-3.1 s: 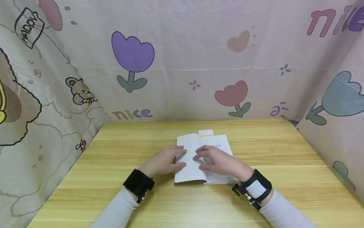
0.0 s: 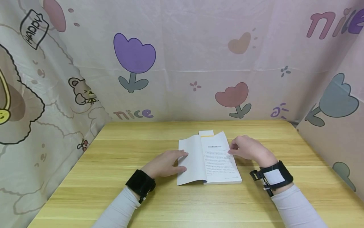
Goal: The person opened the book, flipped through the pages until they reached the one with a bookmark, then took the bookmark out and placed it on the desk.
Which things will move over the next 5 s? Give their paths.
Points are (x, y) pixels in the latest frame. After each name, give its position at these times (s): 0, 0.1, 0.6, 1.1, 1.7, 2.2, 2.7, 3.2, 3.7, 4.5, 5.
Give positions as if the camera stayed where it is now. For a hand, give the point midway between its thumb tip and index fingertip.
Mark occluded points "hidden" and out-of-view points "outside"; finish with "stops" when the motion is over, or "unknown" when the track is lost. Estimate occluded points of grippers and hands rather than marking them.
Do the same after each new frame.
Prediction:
right hand: (228, 155) (228, 155) (229, 155) (228, 156) (229, 150) (228, 149) (225, 149) (221, 150) (217, 150) (208, 155) (202, 157)

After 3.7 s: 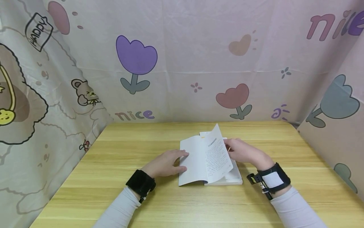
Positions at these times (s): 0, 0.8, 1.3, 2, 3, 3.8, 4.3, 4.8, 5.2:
left hand: (184, 163) (183, 162) (181, 159) (181, 148) (186, 156) (186, 164) stops
right hand: (218, 151) (209, 156) (203, 158) (199, 159) (195, 163) (195, 167) (206, 162) (226, 162) (228, 162)

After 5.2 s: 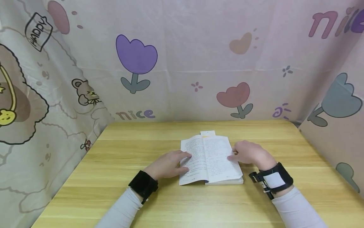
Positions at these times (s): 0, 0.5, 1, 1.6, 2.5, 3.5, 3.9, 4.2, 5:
right hand: (229, 162) (230, 155) (232, 157) (231, 157) (231, 154) (227, 152) (220, 152) (218, 153) (209, 159)

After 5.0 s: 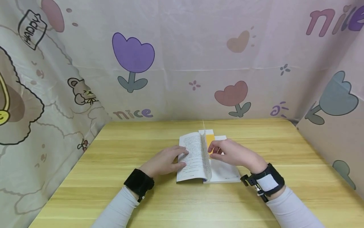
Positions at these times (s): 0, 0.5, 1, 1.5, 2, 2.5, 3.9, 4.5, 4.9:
white paperback book: (205, 159) (205, 159) (204, 159) (203, 159) (202, 159) (201, 159) (194, 159) stops
left hand: (183, 160) (182, 159) (181, 157) (179, 148) (178, 143) (182, 150) (182, 157) stops
right hand: (207, 157) (204, 159) (201, 161) (200, 162) (197, 164) (194, 165) (186, 172) (184, 175) (188, 170)

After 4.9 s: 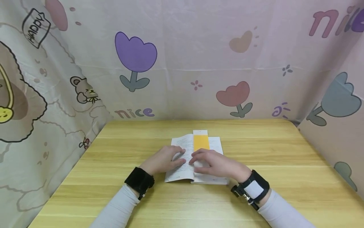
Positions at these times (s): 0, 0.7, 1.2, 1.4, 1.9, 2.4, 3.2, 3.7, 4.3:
yellow and white bookmark: (201, 145) (201, 145) (199, 144) (199, 143) (196, 142) (196, 140) (219, 134) (243, 137) (246, 145)
right hand: (189, 169) (207, 145) (206, 140) (205, 139) (203, 136) (202, 136) (224, 129) (244, 132) (247, 137)

